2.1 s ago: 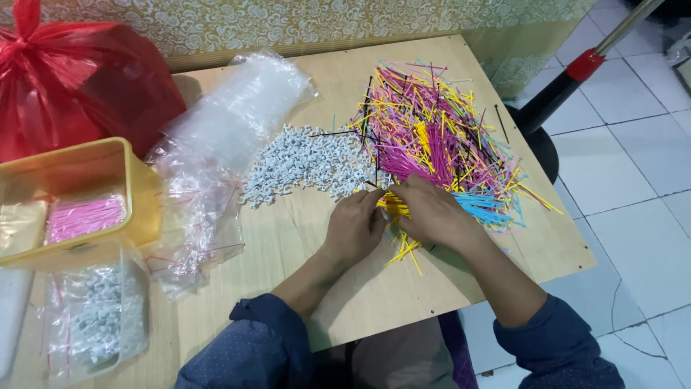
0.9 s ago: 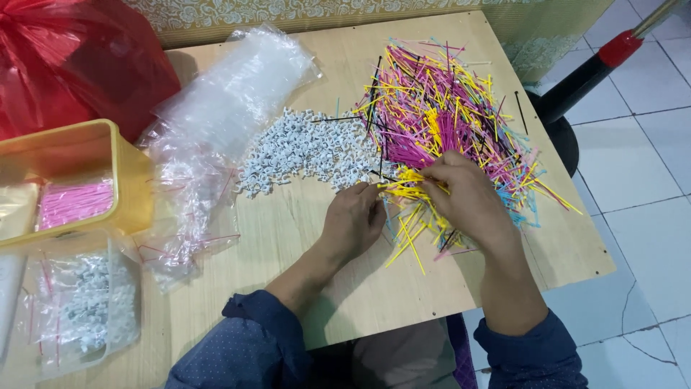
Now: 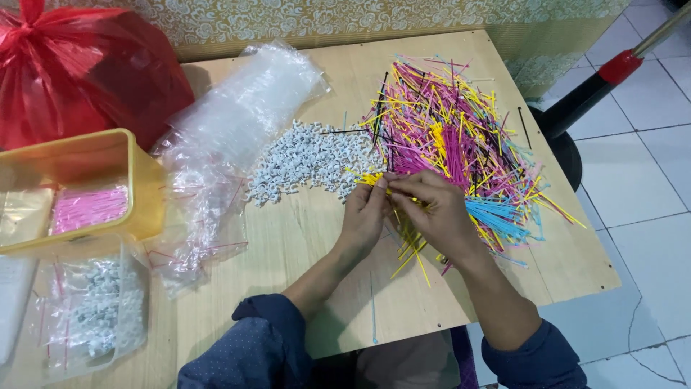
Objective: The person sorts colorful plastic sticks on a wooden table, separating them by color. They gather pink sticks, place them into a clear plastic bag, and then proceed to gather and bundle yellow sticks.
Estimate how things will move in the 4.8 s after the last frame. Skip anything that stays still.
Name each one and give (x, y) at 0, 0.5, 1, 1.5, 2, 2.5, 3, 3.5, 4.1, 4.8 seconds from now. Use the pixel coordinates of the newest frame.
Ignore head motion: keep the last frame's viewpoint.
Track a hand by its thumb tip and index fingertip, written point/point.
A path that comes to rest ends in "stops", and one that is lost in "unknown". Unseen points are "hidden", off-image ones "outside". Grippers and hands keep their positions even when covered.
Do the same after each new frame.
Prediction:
bundle of yellow plastic sticks: (376, 179) (378, 188) (379, 190) (373, 190) (359, 186) (340, 181) (343, 190) (344, 195) (333, 206) (332, 214)
left hand: (376, 180)/(388, 190) (360, 170)/(375, 171) (364, 174)/(378, 175) (364, 175)/(376, 176) (346, 166)/(356, 165) (328, 164)/(336, 161) (338, 173)/(348, 171) (338, 173)/(348, 171) (329, 178)/(338, 175) (333, 190)/(347, 191)
right hand: (390, 195)/(382, 183) (415, 184)/(408, 177) (398, 194)/(396, 189) (392, 193)/(391, 195) (399, 198)/(400, 199) (431, 169)/(434, 161) (350, 215)/(359, 210) (344, 239)/(363, 238) (399, 254)/(390, 250) (335, 206)/(347, 177)

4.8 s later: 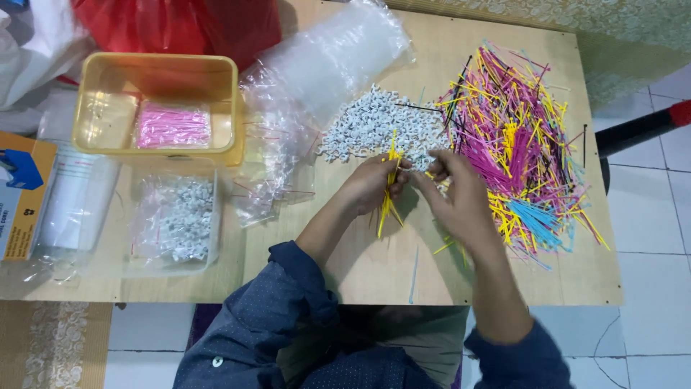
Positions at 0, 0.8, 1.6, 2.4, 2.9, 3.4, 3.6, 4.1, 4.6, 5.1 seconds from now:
bundle of yellow plastic sticks: (390, 182) (381, 189) (370, 198) (369, 205) (373, 183) (382, 201) (382, 192) (380, 206) (385, 206) (376, 222)
left hand: (398, 160)/(410, 164) (400, 180)/(406, 185) (389, 194)/(393, 200) (386, 188)/(391, 198) (401, 183)/(394, 184) (402, 203)/(400, 200) (404, 183)/(405, 198) (381, 174)/(386, 188) (400, 217)/(376, 181) (376, 275)/(362, 213)
right hand: (415, 179)/(430, 154) (416, 198)/(415, 193) (422, 195)/(410, 187) (387, 205)/(380, 199) (407, 202)/(417, 177) (392, 180)/(377, 187) (417, 170)/(399, 150) (385, 230)/(382, 231) (395, 246)/(392, 243) (395, 243)/(383, 231)

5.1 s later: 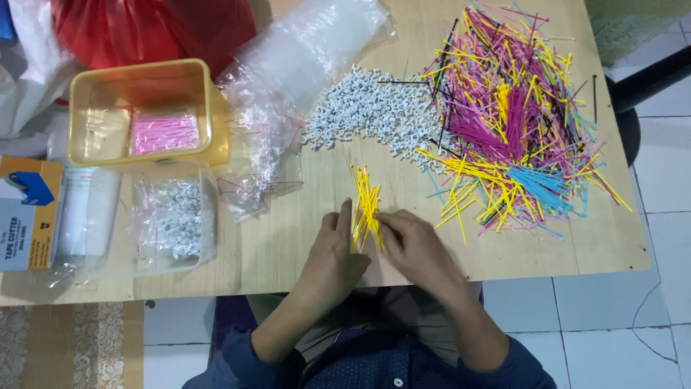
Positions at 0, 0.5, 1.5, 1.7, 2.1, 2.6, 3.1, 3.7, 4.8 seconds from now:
bundle of yellow plastic sticks: (366, 210) (362, 207) (365, 205) (364, 204) (363, 201) (374, 193) stops
small bunch of yellow plastic sticks: hidden hidden hidden hidden hidden (461, 170) (464, 166) (499, 151) (512, 114)
left hand: (366, 262)/(348, 201) (380, 249)/(350, 197) (380, 256)/(314, 187) (385, 241)/(321, 181) (387, 227)/(327, 171) (430, 191)/(436, 170) (446, 174)/(460, 160) (452, 157)/(439, 109) (515, 126)/(518, 99)
right hand: (382, 228)/(371, 218) (386, 209)/(379, 189) (380, 212)/(381, 205) (371, 220)/(372, 219) (394, 209)/(391, 193) (477, 189)/(472, 174) (474, 177)/(475, 170) (497, 156)/(497, 149) (504, 127)/(510, 123)

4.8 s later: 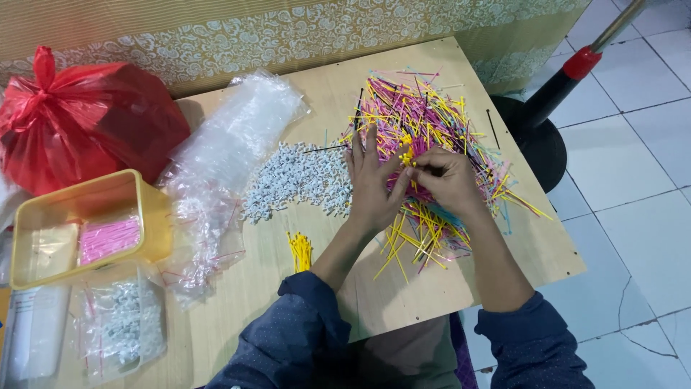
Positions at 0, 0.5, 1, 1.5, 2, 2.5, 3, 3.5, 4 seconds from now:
small bunch of yellow plastic sticks: (408, 159) (396, 161) (397, 171) (393, 193) (338, 229) (320, 257) hidden hidden hidden
left hand: (410, 169)/(409, 146) (394, 158)/(402, 166) (394, 156)/(404, 159) (402, 176)/(409, 179) (338, 206)/(346, 201) (314, 292)/(289, 264) (326, 286)/(287, 236) (325, 274)/(293, 236) (378, 278)/(357, 288)
right hand: (405, 170)/(409, 166) (401, 172)/(402, 170) (410, 158)/(421, 149) (396, 167)/(399, 163) (340, 223)/(341, 233) (317, 257)/(327, 261) (313, 258)/(317, 247) (364, 247)/(370, 236) (419, 244)/(440, 247)

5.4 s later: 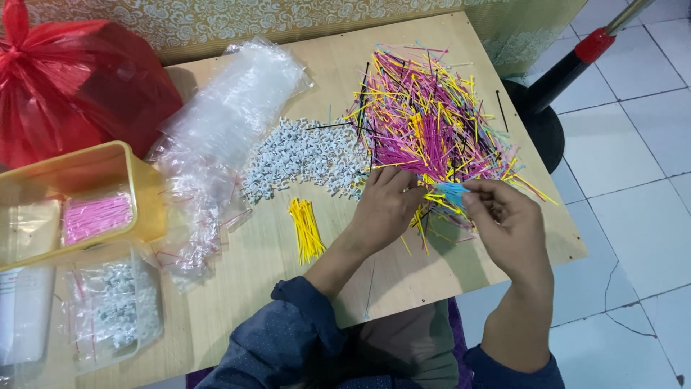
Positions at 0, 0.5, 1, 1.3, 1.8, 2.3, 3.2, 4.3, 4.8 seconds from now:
few yellow plastic sticks: (430, 192) (432, 188) (385, 196) (337, 219) hidden hidden hidden hidden hidden
few yellow plastic sticks: hidden hidden hidden hidden hidden hidden (431, 206) (416, 198) (421, 205)
left hand: (423, 194)/(426, 191) (426, 198)/(425, 197) (390, 197)/(397, 199) (300, 234)/(296, 213) (297, 255)/(296, 234) (377, 278)/(364, 279) (414, 203)/(411, 206) (397, 191)/(402, 185) (414, 212)/(425, 206)
right hand: (468, 197)/(464, 184) (441, 182)/(445, 172) (382, 213)/(385, 218) (342, 229)/(342, 235) (336, 235)/(337, 230) (414, 238)/(427, 234) (450, 214)/(453, 210) (446, 179)/(439, 172) (432, 184)/(426, 185)

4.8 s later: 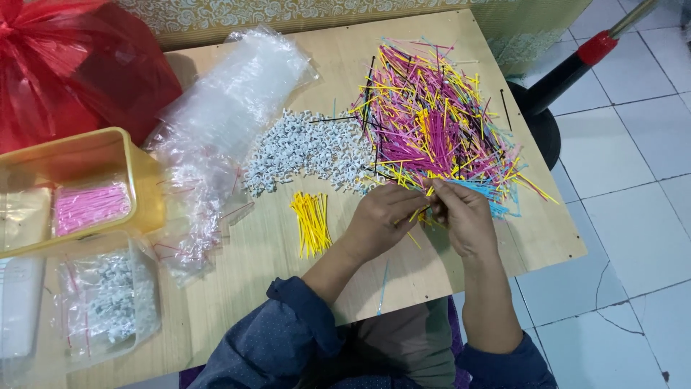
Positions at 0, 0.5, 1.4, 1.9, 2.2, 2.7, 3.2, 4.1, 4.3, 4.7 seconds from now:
few yellow plastic sticks: (424, 201) (356, 226) hidden hidden hidden hidden hidden hidden hidden hidden
few yellow plastic sticks: hidden hidden hidden hidden hidden (425, 170) (420, 170) (402, 170) (399, 164) (400, 162)
left hand: (418, 208)/(430, 201) (334, 266)/(303, 195) (404, 214)/(387, 205) (398, 198)/(395, 196) (403, 192)/(405, 186) (399, 172)/(380, 150) (399, 158)/(405, 167) (404, 157)/(407, 156) (393, 150)/(398, 149) (399, 150)/(404, 151)
right hand: (435, 180)/(429, 181) (355, 204)/(355, 202) (413, 196)/(420, 181) (418, 192)/(417, 181) (425, 191)/(416, 190) (428, 172)/(423, 180) (429, 168)/(423, 165) (413, 172)/(409, 179) (430, 159)/(423, 156) (411, 171)/(410, 167)

